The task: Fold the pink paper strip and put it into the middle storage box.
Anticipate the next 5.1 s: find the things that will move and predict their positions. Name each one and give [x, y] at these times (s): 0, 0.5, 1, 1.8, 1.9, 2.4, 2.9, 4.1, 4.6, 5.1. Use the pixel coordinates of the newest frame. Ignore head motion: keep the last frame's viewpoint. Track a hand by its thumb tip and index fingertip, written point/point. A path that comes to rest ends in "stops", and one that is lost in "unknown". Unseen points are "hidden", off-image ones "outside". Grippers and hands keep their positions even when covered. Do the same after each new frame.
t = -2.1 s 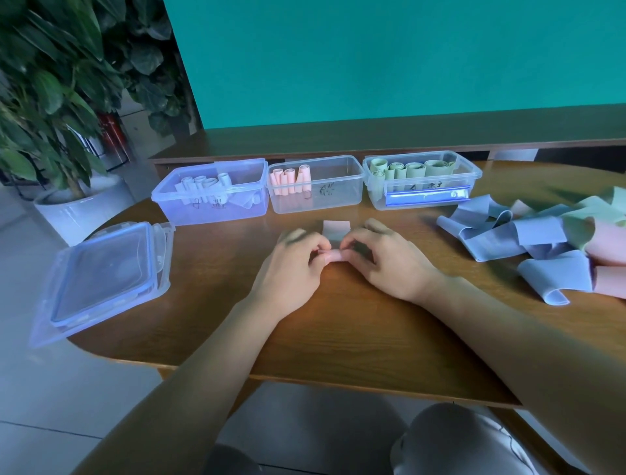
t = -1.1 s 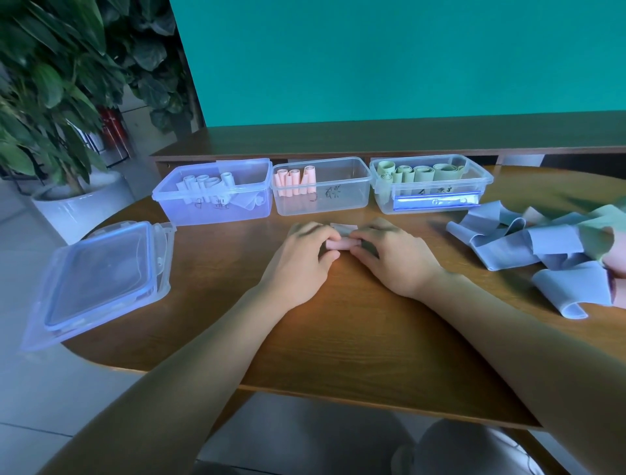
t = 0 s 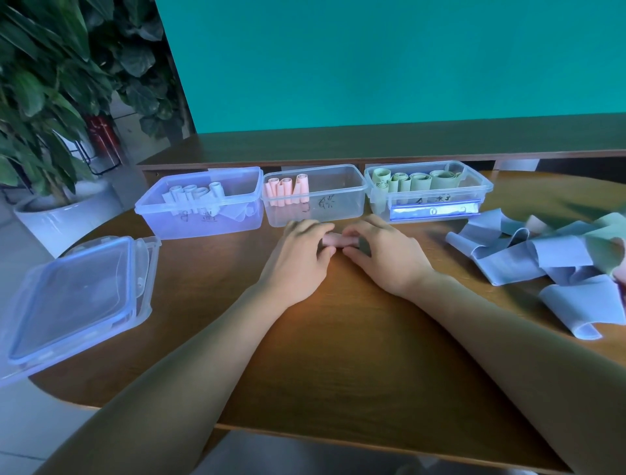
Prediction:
pink paper strip: [339, 240] [335, 231] [335, 225] [325, 200] [324, 196] [320, 178] [311, 185] stops
left hand: [331, 243]/[332, 219] [335, 235]/[338, 221] [335, 224]/[333, 217] [316, 207]/[317, 195] [314, 201]/[315, 191] [297, 197]/[286, 184] [299, 200]/[284, 183] [301, 200]/[284, 182] [301, 199]/[282, 180] [300, 198]/[280, 177]
right hand: [347, 246]/[345, 234] [343, 226]/[341, 225] [345, 220]/[341, 216] [333, 203]/[329, 195] [333, 196]/[330, 193] [324, 167]/[324, 169] [308, 177]/[315, 173] [318, 186]/[319, 176] [315, 180]/[316, 174] [320, 181]/[321, 169]

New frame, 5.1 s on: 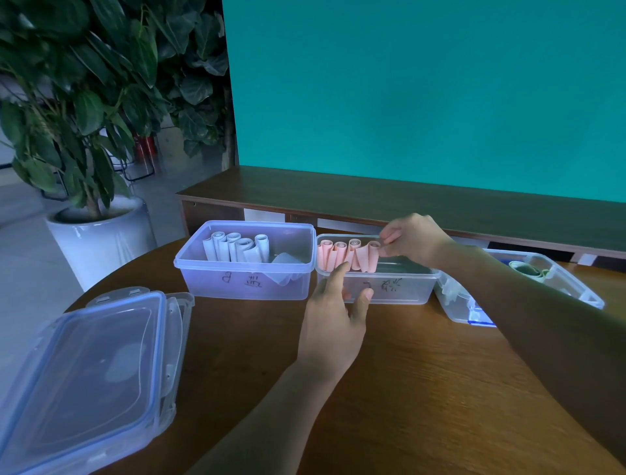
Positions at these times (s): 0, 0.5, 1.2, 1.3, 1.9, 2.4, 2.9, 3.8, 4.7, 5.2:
blue paper strip: [284, 268] [284, 268] [274, 259] [274, 259] [280, 221] [414, 323] [486, 467] outside outside outside
left hand: [367, 284]/[344, 252] [273, 260]/[254, 246] [265, 265]/[250, 250] [265, 265]/[250, 251] [262, 262]/[246, 247] [383, 333]/[377, 313] [471, 471]/[445, 426] outside/[426, 446] outside outside/[510, 472]
right hand: [379, 253]/[381, 238] [286, 238]/[290, 237] [290, 261]/[293, 259] [289, 260]/[293, 257] [289, 223]/[306, 220] [429, 342]/[396, 313] outside/[445, 407] outside/[480, 428] outside/[504, 457] outside/[539, 450]

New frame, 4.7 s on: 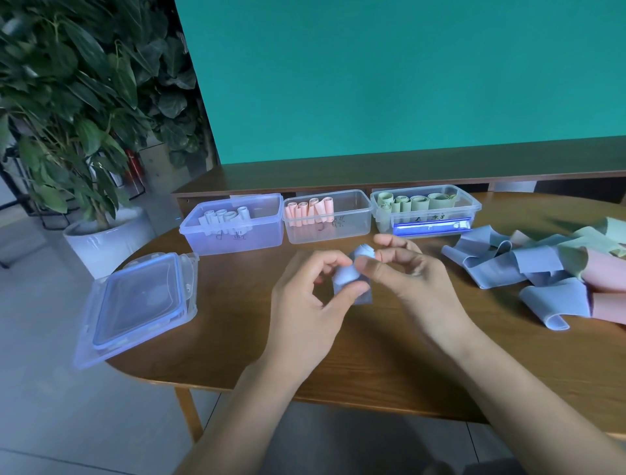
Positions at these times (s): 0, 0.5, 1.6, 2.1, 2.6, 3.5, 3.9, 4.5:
blue paper strip: [354, 275] [372, 305] [362, 303] [360, 298] [352, 296] [286, 226] [262, 193] [260, 217]
left hand: [362, 279]/[349, 263] [355, 276]/[356, 259] [349, 279]/[349, 269] [347, 284]/[347, 271] [343, 286]/[344, 276] [279, 234]/[268, 218] [244, 220]/[233, 211] [246, 230]/[237, 217]
right hand: [360, 264]/[365, 264] [371, 265]/[377, 253] [371, 286]/[366, 269] [366, 288]/[362, 273] [361, 295]/[357, 280] [294, 222]/[292, 212] [261, 187]/[265, 179] [255, 215]/[257, 207]

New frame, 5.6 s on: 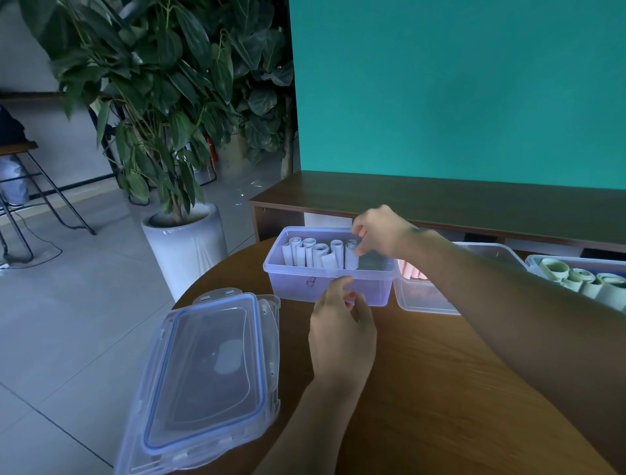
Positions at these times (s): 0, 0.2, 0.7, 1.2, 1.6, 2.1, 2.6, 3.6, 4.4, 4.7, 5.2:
pink paper strip: outside outside outside outside outside outside outside hidden hidden outside [465, 469]
left hand: [358, 292]/[347, 272] [360, 299]/[351, 278] [448, 330]/[437, 306] outside outside outside outside unknown
right hand: [359, 255]/[358, 236] [367, 245]/[366, 228] [493, 301]/[488, 300] outside unknown

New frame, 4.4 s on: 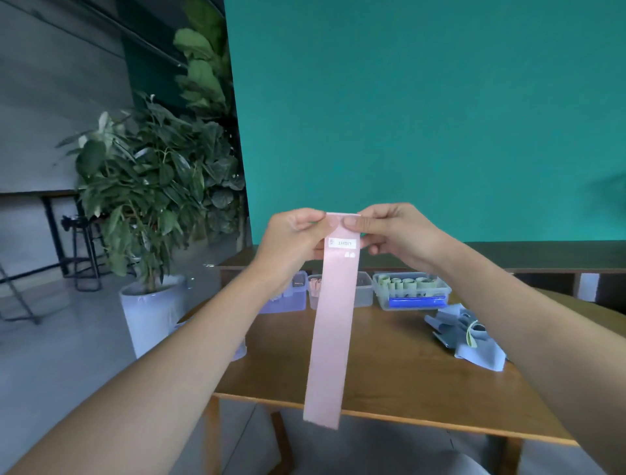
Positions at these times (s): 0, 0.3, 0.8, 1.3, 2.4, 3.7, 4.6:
pink paper strip: [333, 321] [342, 369] [339, 376] [338, 371] [335, 356] [334, 351] [334, 350]
left hand: [333, 220]/[337, 221] [324, 273]/[326, 274] [327, 303]/[328, 303] [321, 317]/[320, 310] [338, 399]/[335, 396] [336, 390]/[332, 390] [333, 383]/[336, 385]
right hand: [346, 223]/[351, 230] [332, 273]/[336, 281] [336, 303]/[337, 307] [341, 316]/[341, 315] [345, 402]/[345, 401] [344, 393]/[345, 394] [346, 392]/[343, 388]

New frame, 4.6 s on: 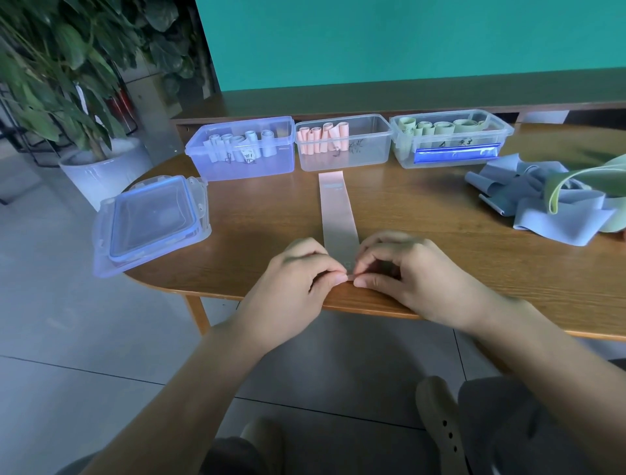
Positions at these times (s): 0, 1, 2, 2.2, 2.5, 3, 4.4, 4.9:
pink paper strip: [337, 223] [338, 218] [337, 212] [336, 211] [336, 209] [334, 205] [336, 194] [334, 194]
left hand: [339, 270]/[342, 271] [343, 264]/[344, 261] [339, 248]/[342, 241] [336, 245]/[340, 237] [335, 239]/[341, 234] [336, 229]/[340, 228] [336, 211]/[342, 211] [339, 206]/[338, 215]
right hand: [358, 282]/[353, 277] [358, 262]/[351, 263] [357, 250]/[349, 245] [356, 244]/[349, 242] [357, 242]/[347, 234] [352, 235]/[343, 223] [357, 218]/[345, 214] [351, 205]/[340, 194]

